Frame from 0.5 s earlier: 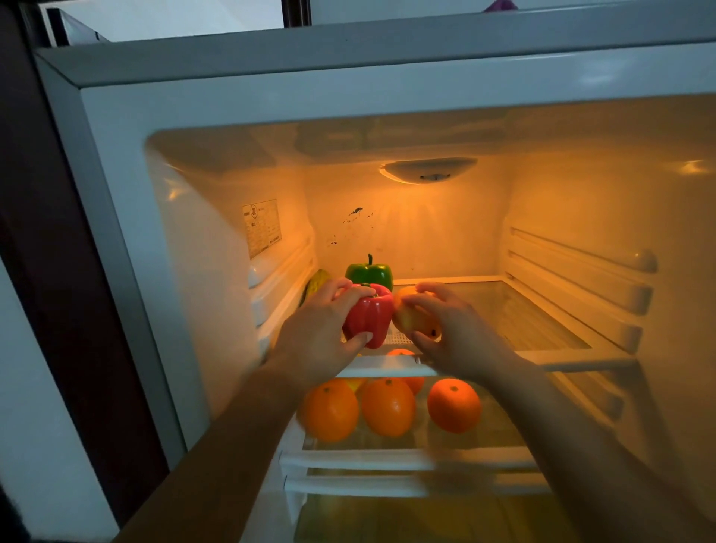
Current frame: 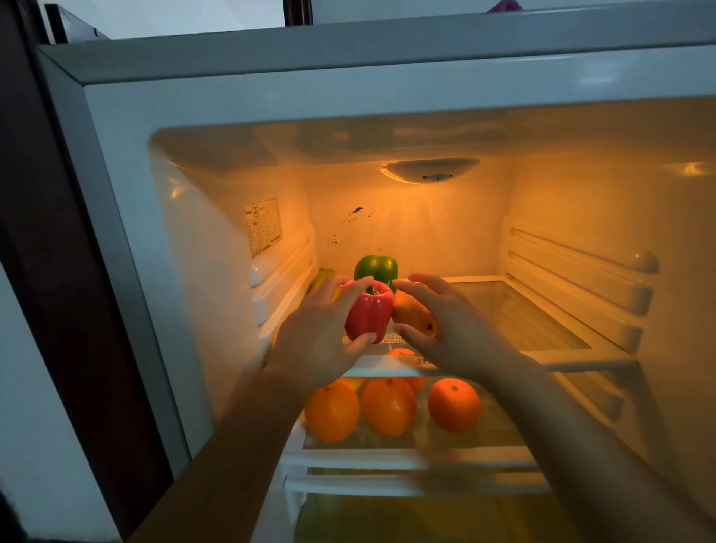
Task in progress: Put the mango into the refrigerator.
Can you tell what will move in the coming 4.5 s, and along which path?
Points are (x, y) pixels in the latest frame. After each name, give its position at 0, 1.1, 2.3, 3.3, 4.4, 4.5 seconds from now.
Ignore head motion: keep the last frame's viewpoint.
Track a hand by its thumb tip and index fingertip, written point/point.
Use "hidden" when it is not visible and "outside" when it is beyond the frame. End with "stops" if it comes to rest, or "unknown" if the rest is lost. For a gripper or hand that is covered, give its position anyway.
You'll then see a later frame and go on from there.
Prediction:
left hand: (379, 336)/(369, 272) (384, 235)/(373, 231) (365, 252)/(360, 241) (373, 245)/(366, 241) outside outside
right hand: (392, 326)/(391, 277) (405, 266)/(407, 243) (388, 262)/(383, 253) (389, 263)/(386, 253) outside outside

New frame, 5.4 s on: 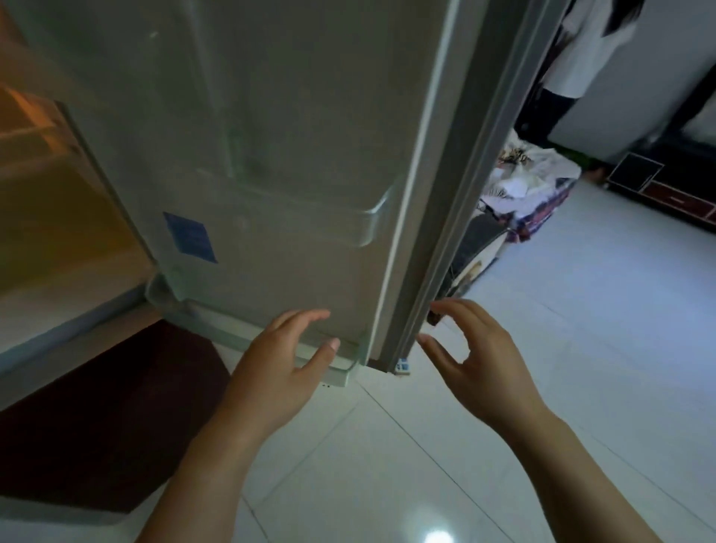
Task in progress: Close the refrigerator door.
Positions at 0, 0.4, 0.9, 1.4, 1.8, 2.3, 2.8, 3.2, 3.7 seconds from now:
dark red refrigerator door: (302, 134) (267, 107) (237, 111) (138, 152) outside outside outside outside outside
left hand: (338, 337)/(336, 309) (417, 302)/(395, 263) (455, 325)/(421, 289) (409, 409)/(338, 351) outside unknown
right hand: (415, 338)/(421, 301) (447, 265)/(458, 213) (474, 300)/(459, 234) (435, 404)/(396, 285) outside/(98, 507) outside outside outside outside

